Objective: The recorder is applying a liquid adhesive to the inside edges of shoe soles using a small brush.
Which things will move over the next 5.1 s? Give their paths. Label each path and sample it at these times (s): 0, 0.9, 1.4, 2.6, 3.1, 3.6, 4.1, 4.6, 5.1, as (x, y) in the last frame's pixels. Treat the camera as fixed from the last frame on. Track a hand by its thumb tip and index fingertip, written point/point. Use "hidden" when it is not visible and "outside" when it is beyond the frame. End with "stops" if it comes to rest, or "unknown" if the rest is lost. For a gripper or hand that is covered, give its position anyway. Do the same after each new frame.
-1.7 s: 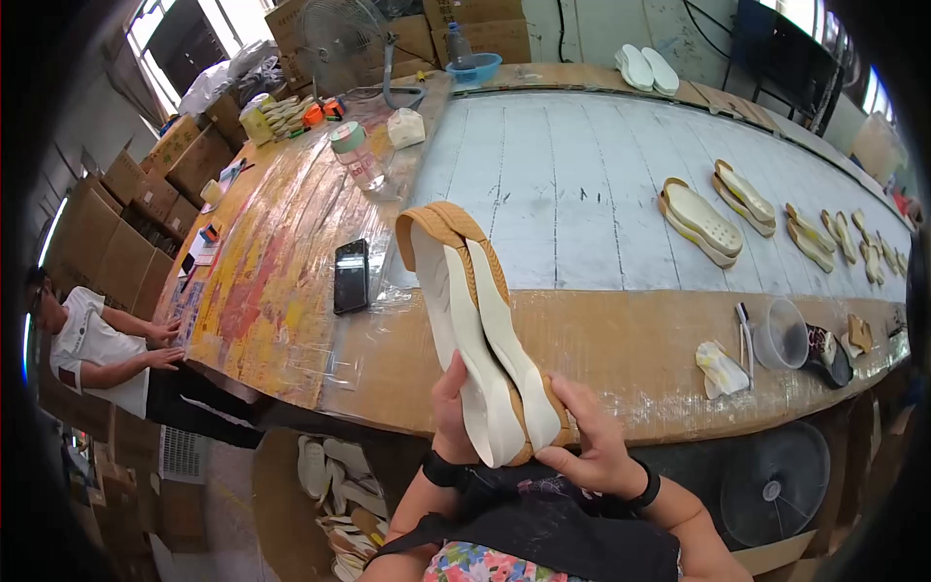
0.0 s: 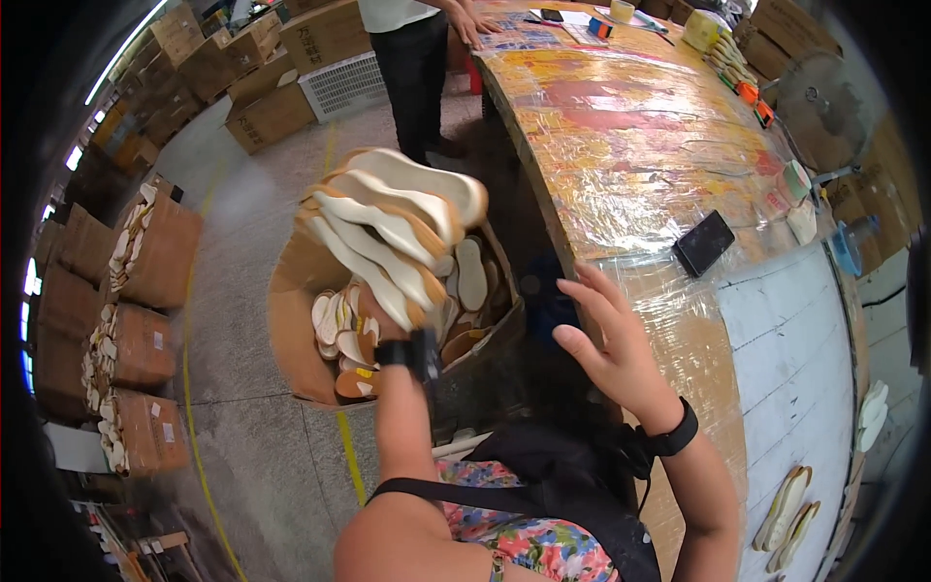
pair of white and tan shoe soles: (783, 508) (783, 508) (774, 489) (746, 450) (747, 449) (751, 449) (683, 393) (687, 382) (674, 387)
pair of white and tan shoe soles: (796, 535) (796, 535) (796, 535) (796, 535) (796, 535) (796, 535) (796, 535) (801, 502) (793, 497)
left hand: (364, 272)/(381, 251) (636, 383)/(636, 381) (633, 386)/(637, 383) (725, 496)/(741, 436) (730, 482)/(742, 420) (717, 419)/(723, 440) (674, 396)/(678, 366) (669, 398)/(670, 370) (666, 404)/(665, 372)
right hand: (559, 334)/(568, 284) (760, 483)/(755, 480) (771, 521)/(766, 524) (700, 501)/(705, 474) (705, 503)/(713, 479) (672, 520)/(742, 487) (773, 478)/(772, 468) (790, 530)/(779, 543) (784, 526)/(779, 538)

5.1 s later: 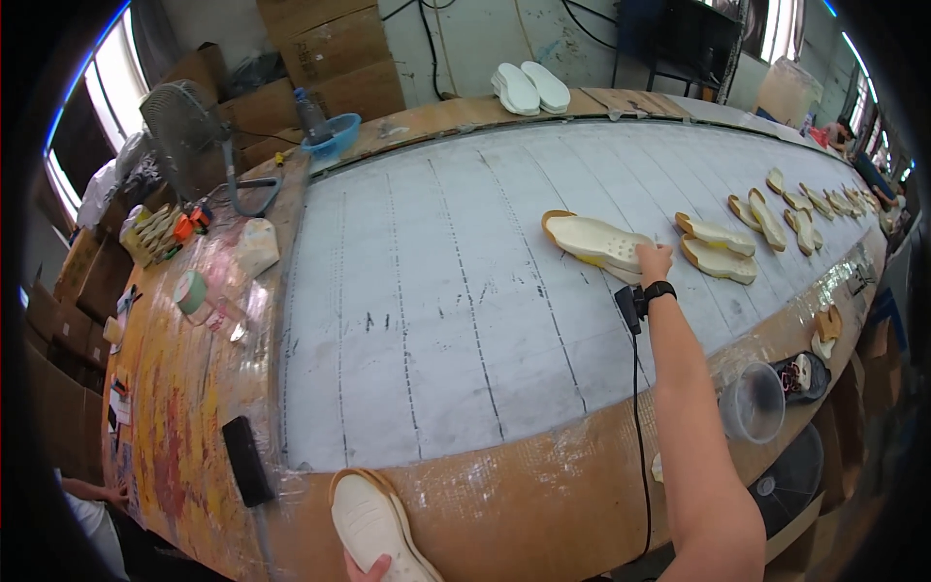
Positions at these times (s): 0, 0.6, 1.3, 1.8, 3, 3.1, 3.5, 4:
pair of white and tan shoe soles: (378, 535) (367, 564) (367, 564) (367, 564) (406, 549) (406, 545) (383, 565) outside
pair of white and tan shoe soles: (599, 244) (442, 494) outside outside outside outside outside outside
left hand: (388, 558)/(365, 536) (423, 572)/(357, 518) outside/(382, 573) outside (351, 561)/(345, 536) (353, 557)/(351, 532) outside/(375, 577) outside
right hand: (641, 246)/(657, 247) (537, 492)/(499, 481) outside/(492, 577) outside/(502, 577) outside/(439, 556) (423, 581)/(416, 546) outside/(393, 573) outside

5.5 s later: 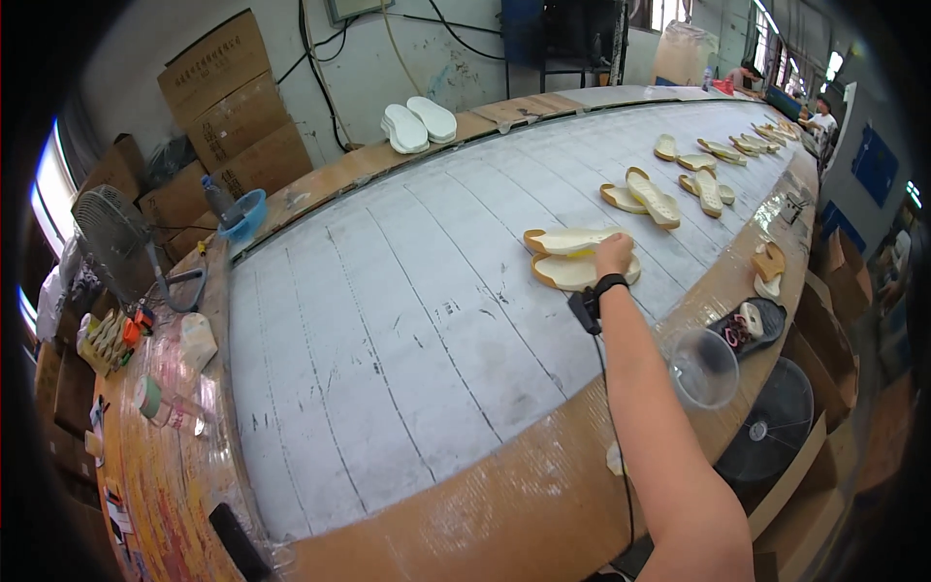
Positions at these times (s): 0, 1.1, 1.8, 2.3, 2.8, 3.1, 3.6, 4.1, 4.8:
pair of white and tan shoe soles: (577, 256) (531, 280) outside outside outside outside outside outside outside
left hand: outside outside outside/(434, 572) outside outside outside outside/(398, 577) outside outside
right hand: (612, 234)/(614, 237) (560, 288)/(559, 272) outside/(476, 556) outside/(475, 563) outside/(486, 573) outside/(493, 570) outside outside outside/(462, 577)

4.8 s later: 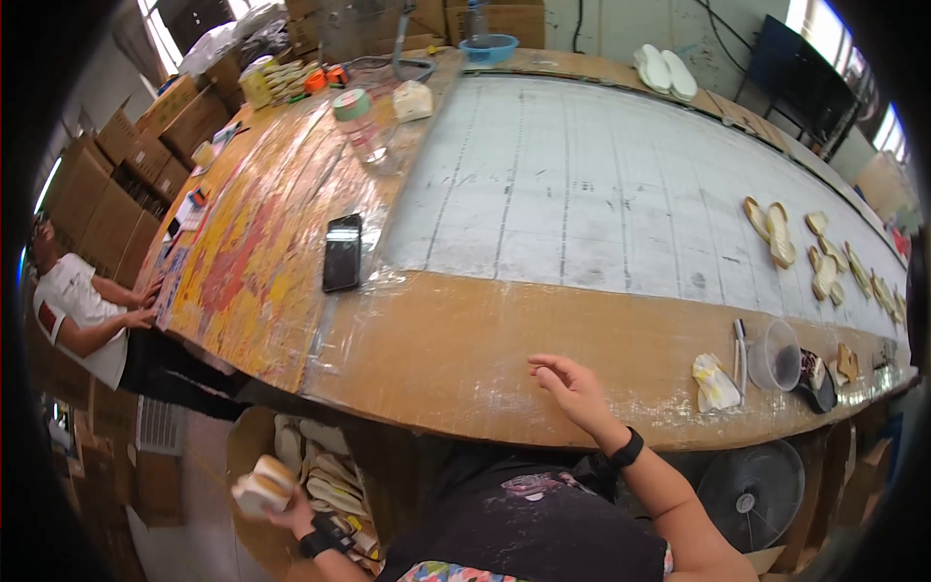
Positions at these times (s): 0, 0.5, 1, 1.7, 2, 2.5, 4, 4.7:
left hand: (265, 494)/(263, 485) (403, 308)/(405, 306) (510, 301)/(507, 298) (503, 297)/(502, 295) (502, 297)/(502, 295) (503, 296)/(502, 294) (510, 300)/(511, 297) (514, 300)/(513, 299)
right hand: (539, 375)/(531, 361) (601, 285)/(605, 283) (599, 288)/(603, 299) (590, 287)/(599, 299) (591, 289)/(599, 295) (591, 288)/(600, 296) (598, 291)/(609, 281) (602, 293)/(608, 302)

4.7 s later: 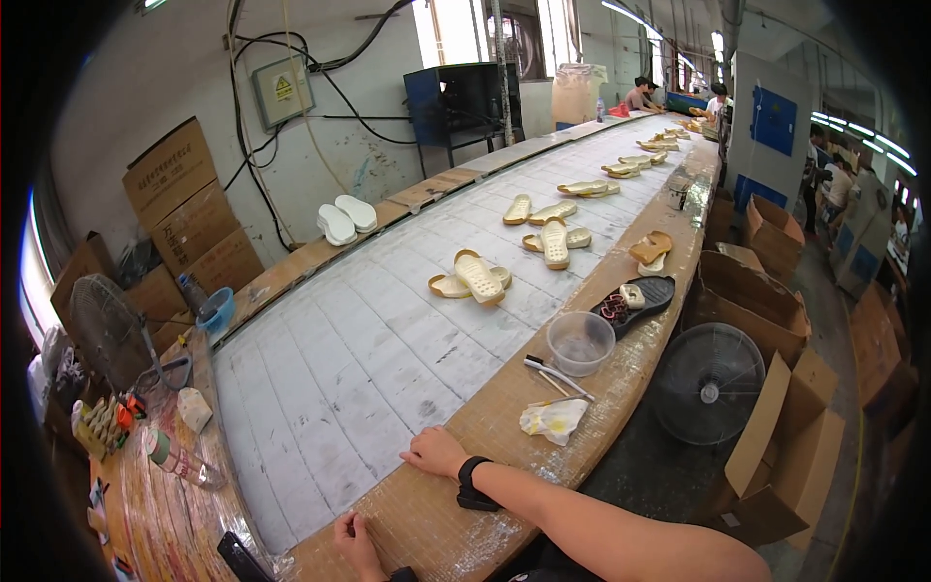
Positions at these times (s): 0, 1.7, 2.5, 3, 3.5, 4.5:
white and tan shoe sole: (477, 278) (477, 278) (477, 278) (477, 278) (443, 270) (300, 473)
white and tan shoe sole: (457, 285) (457, 285) (457, 285) (457, 285) (438, 291) (302, 492)
left hand: (357, 517)/(357, 515) (363, 516)/(362, 514) (370, 515)/(369, 513) (377, 518)/(375, 516) (382, 522)/(378, 520) (391, 476)/(363, 467)
right hand: (404, 457)/(419, 455) (412, 453)/(420, 450) (419, 450)/(430, 448) (424, 372)/(424, 375) (488, 274)/(493, 266) (454, 468)/(417, 463)

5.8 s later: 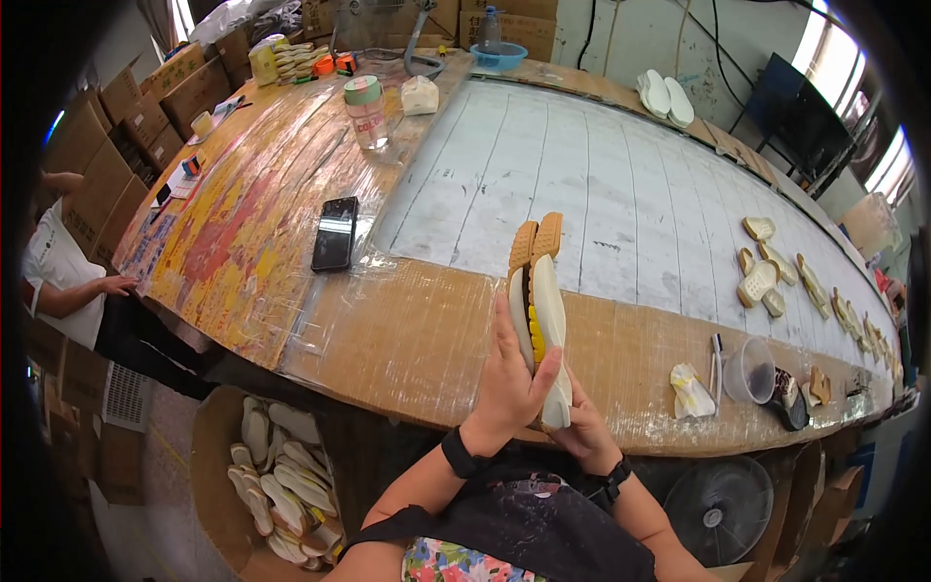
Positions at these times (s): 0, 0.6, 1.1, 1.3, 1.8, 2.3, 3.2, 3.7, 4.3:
white and tan shoe sole: (550, 320) (569, 334) (566, 345) (563, 345) (561, 333) (598, 350) (558, 340) (546, 327) hidden
white and tan shoe sole: (522, 313) (532, 325) (532, 335) (529, 333) (555, 368) stops
small thin brush: (711, 374) (711, 374) (711, 374) (711, 374) (711, 374) (723, 368) (675, 418) hidden hidden
left hand: (555, 353)/(493, 297) (537, 338)/(538, 320) (531, 351)/(537, 341) (529, 348)/(530, 336) (510, 324)/(504, 297) (547, 356)/(524, 308) (490, 325)/(494, 300) (475, 301)/(505, 298) (451, 317)/(454, 315)
right hand: (554, 406)/(551, 359) (562, 419)/(566, 370) (566, 427)/(564, 379) (563, 429)/(556, 381) (630, 381)/(628, 372) (723, 361)/(723, 366) (657, 392)/(636, 368) (517, 397)/(537, 357) (836, 438)/(832, 417)

